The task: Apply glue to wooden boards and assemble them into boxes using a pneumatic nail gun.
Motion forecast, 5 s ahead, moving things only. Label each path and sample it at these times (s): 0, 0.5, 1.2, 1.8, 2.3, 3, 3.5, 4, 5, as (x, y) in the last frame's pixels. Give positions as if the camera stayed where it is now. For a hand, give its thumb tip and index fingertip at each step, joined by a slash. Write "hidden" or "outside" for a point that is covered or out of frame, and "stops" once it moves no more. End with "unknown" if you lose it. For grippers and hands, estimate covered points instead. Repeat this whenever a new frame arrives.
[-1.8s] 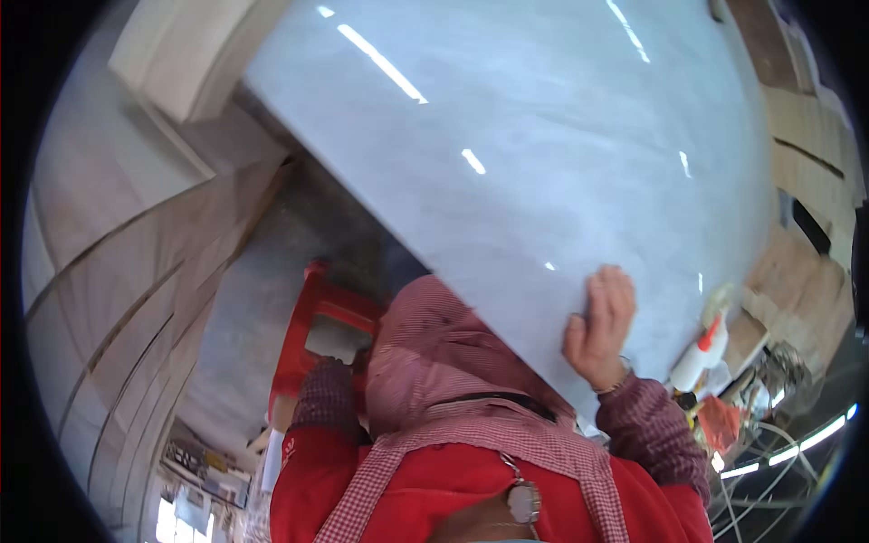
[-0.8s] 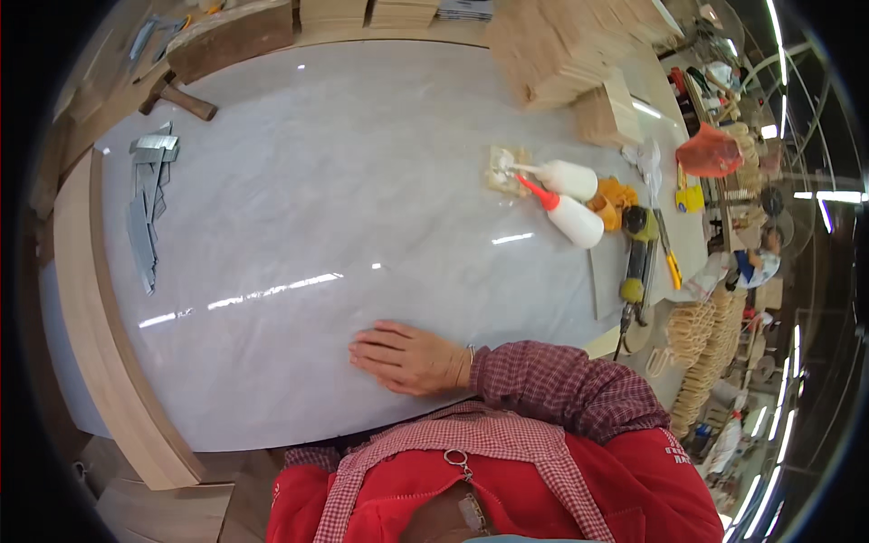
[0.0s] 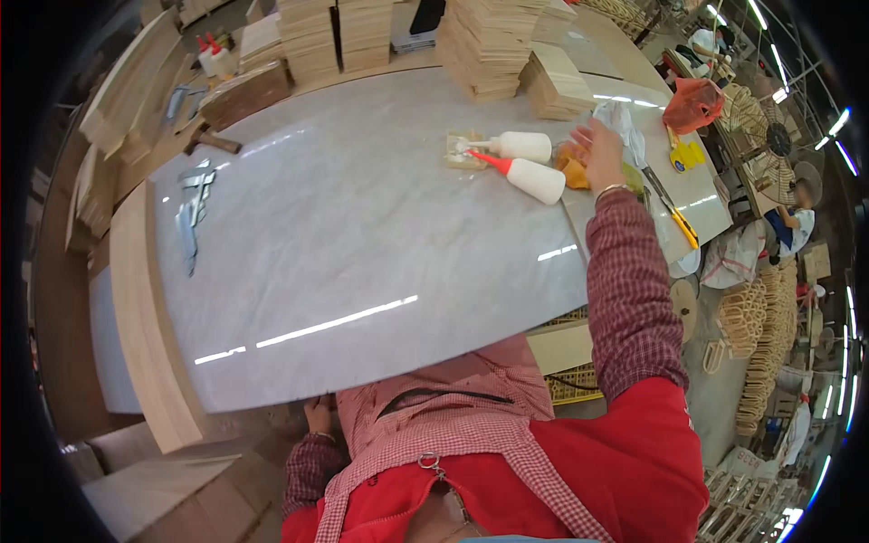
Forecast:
stack of short wooden boards: (559, 77) (559, 80) (558, 76) (559, 76) (513, 138) (382, 265) (368, 278) (364, 296) (377, 262)
left hand: (321, 382)/(318, 375) (279, 469)/(280, 463) (313, 412)/(313, 411) (301, 435)/(305, 434) (314, 323)/(272, 267) (354, 312)/(317, 266) (345, 322)/(309, 272) (345, 329)/(312, 279) (362, 305)/(319, 254)
right hand: (591, 114)/(584, 116) (582, 93)/(581, 103) (585, 89)/(582, 97) (584, 86)/(579, 94) (587, 174)/(586, 131) (430, 291)/(427, 244) (536, 187)/(532, 154) (528, 160)/(515, 133) (574, 135)/(548, 114)

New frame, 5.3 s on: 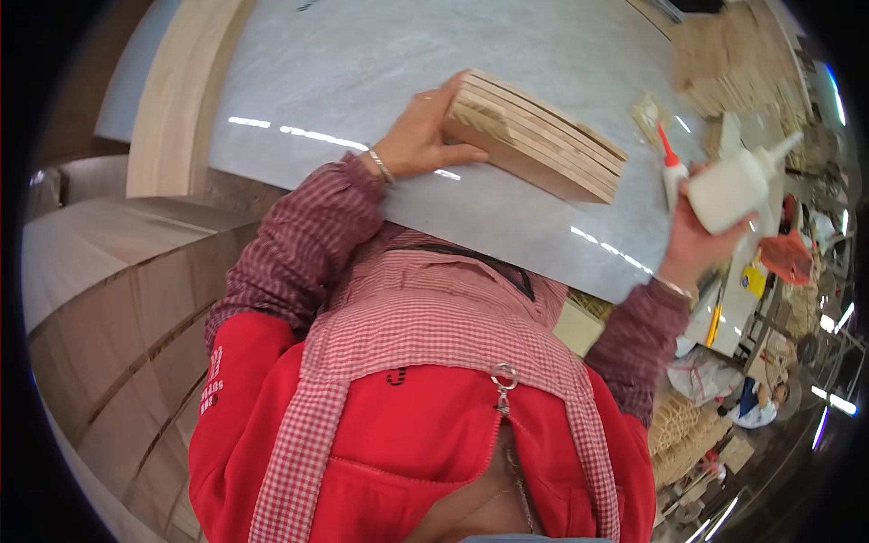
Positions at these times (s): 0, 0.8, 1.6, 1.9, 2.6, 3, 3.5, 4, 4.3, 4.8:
glue bottle with white nozzle: (730, 189) (717, 180) (622, 140) (614, 131) (603, 118) (612, 133) (648, 173) (680, 221) (690, 239) (631, 148)
left hand: (481, 161)/(479, 82) (481, 163)/(477, 100) (489, 168)/(484, 94) (491, 168)/(484, 93) unknown
right hand: (752, 211)/(732, 162) (727, 208)/(714, 172) (670, 131)/(644, 113) (644, 117)/(639, 96) (626, 102)/(629, 81) (635, 120)/(640, 95) (673, 167)/(674, 141) (701, 220)/(708, 196) (710, 240)/(717, 217) (666, 143)/(658, 125)

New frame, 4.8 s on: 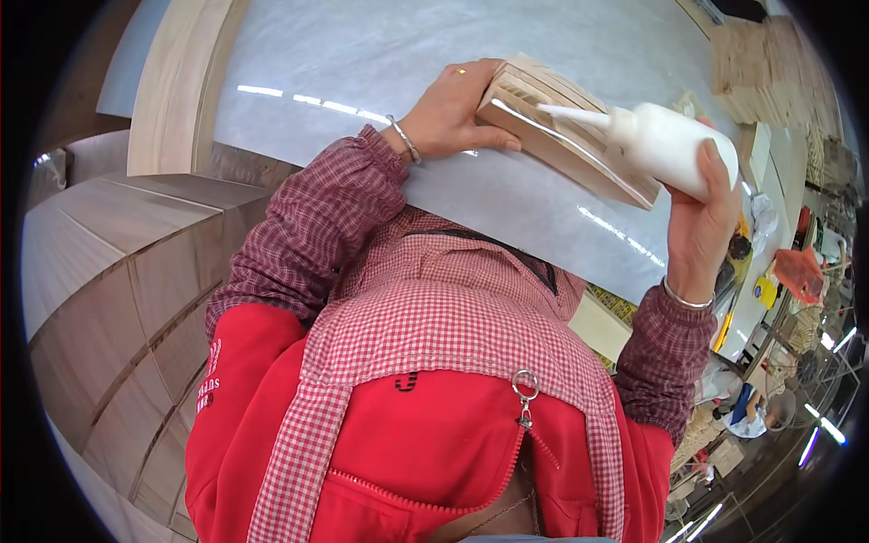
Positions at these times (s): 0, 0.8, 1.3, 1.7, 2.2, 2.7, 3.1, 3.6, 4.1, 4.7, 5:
glue bottle with white nozzle: (673, 148) (685, 167) (709, 225) (718, 237) (654, 116) (675, 142) (700, 192) (719, 239) (669, 134) (683, 150) (707, 195)
left hand: (518, 152)/(514, 77) (514, 151)/(515, 74) (500, 149)/(497, 77) (504, 149)/(500, 77) (518, 152)/(516, 77) (515, 151)/(513, 75) (506, 153)/(504, 80) (500, 150)/(494, 78) (516, 152)/(514, 78) (511, 151)/(510, 76) (505, 153)/(505, 77)
right hand: (710, 149)/(699, 126) (714, 164)/(711, 137) (732, 226)/(736, 204) (739, 240)/(740, 218) (689, 115)/(685, 90) (703, 138)/(701, 112) (720, 193)/(726, 171) (740, 244)/(746, 222) (701, 135)/(697, 109) (708, 147)/(712, 123) (727, 197)/(734, 174)

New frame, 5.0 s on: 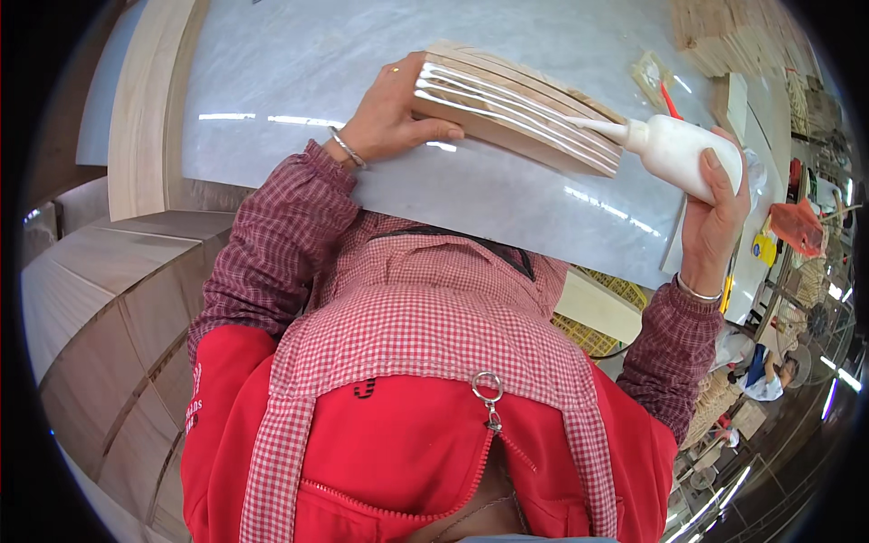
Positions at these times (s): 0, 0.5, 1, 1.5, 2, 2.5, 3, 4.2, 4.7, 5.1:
stack of short wooden boards: (519, 109) (515, 108) (526, 111) (527, 109) (517, 110) (514, 108) (527, 112) (514, 110) (498, 112) (481, 121)
glue bottle with white nozzle: (686, 156) (667, 127) (642, 95) (630, 80) (687, 152) (712, 191) (616, 60) (703, 173) (730, 177) (716, 138)
left hand: (461, 144)/(451, 65) (454, 141)/(438, 71) (468, 142)/(457, 65) (472, 140)/(460, 62) (462, 145)/(452, 69) (456, 143)/(442, 71) (469, 143)/(458, 66) (453, 146)/(440, 72) (434, 143)/(428, 83) (422, 153)/(413, 77)

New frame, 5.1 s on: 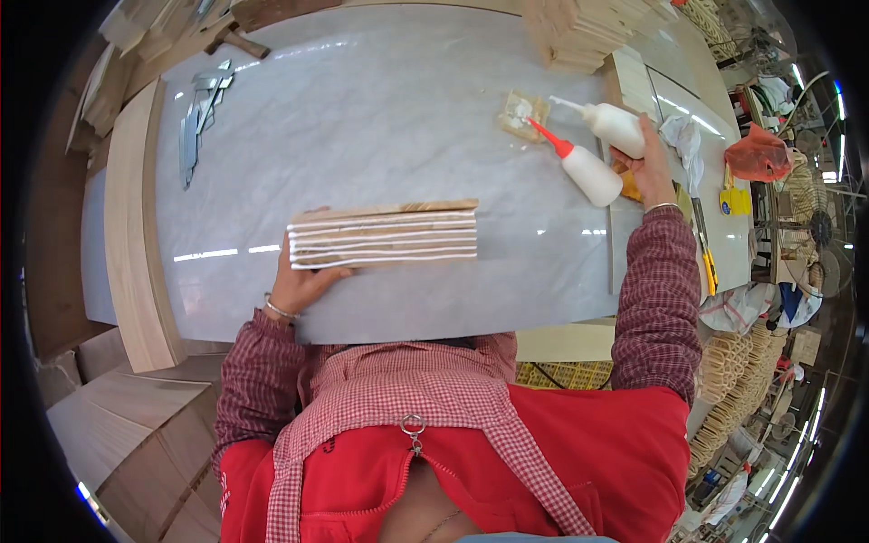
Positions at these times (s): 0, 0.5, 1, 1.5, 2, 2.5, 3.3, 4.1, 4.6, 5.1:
stack of short wooden boards: (384, 235) (383, 235) (393, 205) (552, 57) (548, 71) (544, 79) (557, 68) stops
glue bottle with white nozzle: (618, 129) (591, 137) stops
single short wooden board: hidden hidden hidden hidden hidden hidden (554, 69) (398, 169) (414, 196) (431, 214)
long pale wooden board: (130, 228) (130, 228) (130, 228) (130, 228) (130, 228) (130, 228) (130, 228) (137, 237) (127, 233) (156, 211)
left hand: (350, 277)/(324, 216) (353, 277)/(328, 215) (346, 254)/(331, 206) (508, 67)/(492, 27) (512, 78)/(491, 47) (508, 86)/(486, 54) (500, 75)/(485, 37) (180, 350)/(186, 353) (164, 351)/(171, 349) (165, 333)/(159, 315)
right hand: (643, 115)/(627, 121) (584, 145)/(596, 113) (477, 242)/(465, 181) (604, 102)/(601, 69) (594, 108)/(589, 81) (593, 116)/(592, 97) (612, 103)/(617, 99) (482, 162)/(481, 158) (495, 193)/(493, 185) (507, 226)/(503, 214)

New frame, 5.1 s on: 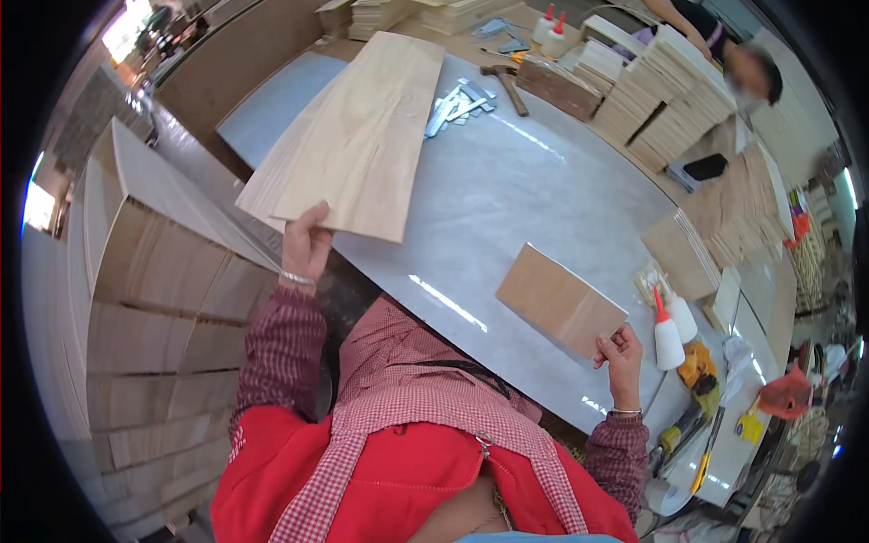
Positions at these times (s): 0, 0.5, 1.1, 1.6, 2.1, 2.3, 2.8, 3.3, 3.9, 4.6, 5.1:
single short wooden board: (561, 301) (558, 330) (558, 358) (500, 330) (484, 311) (489, 312) (488, 311) (491, 311) (494, 312) (494, 313) (498, 317)
long pale wooden board: (369, 133) (474, 160) (481, 163) (502, 180) (507, 223) (510, 234) (511, 243) (510, 243) (508, 245) (510, 250) (514, 262)
left hand: (316, 209)/(319, 195) (393, 234)/(399, 215) (366, 206)/(389, 204) (404, 216)/(425, 207) (431, 235)/(447, 222) (438, 240)/(452, 225) (444, 247)/(458, 232) (445, 250)/(458, 235) (445, 250)/(456, 234) (443, 253)/(452, 235) (443, 294)/(447, 262)
right hand: (601, 340)/(604, 332) (597, 369)/(599, 357) (589, 403)/(594, 391) (553, 354)/(556, 348) (543, 331)/(544, 323) (543, 333)/(545, 323) (545, 332)/(549, 317) (544, 331)/(547, 317) (545, 332)/(548, 319) (556, 338)/(567, 318) (564, 333)/(567, 316)

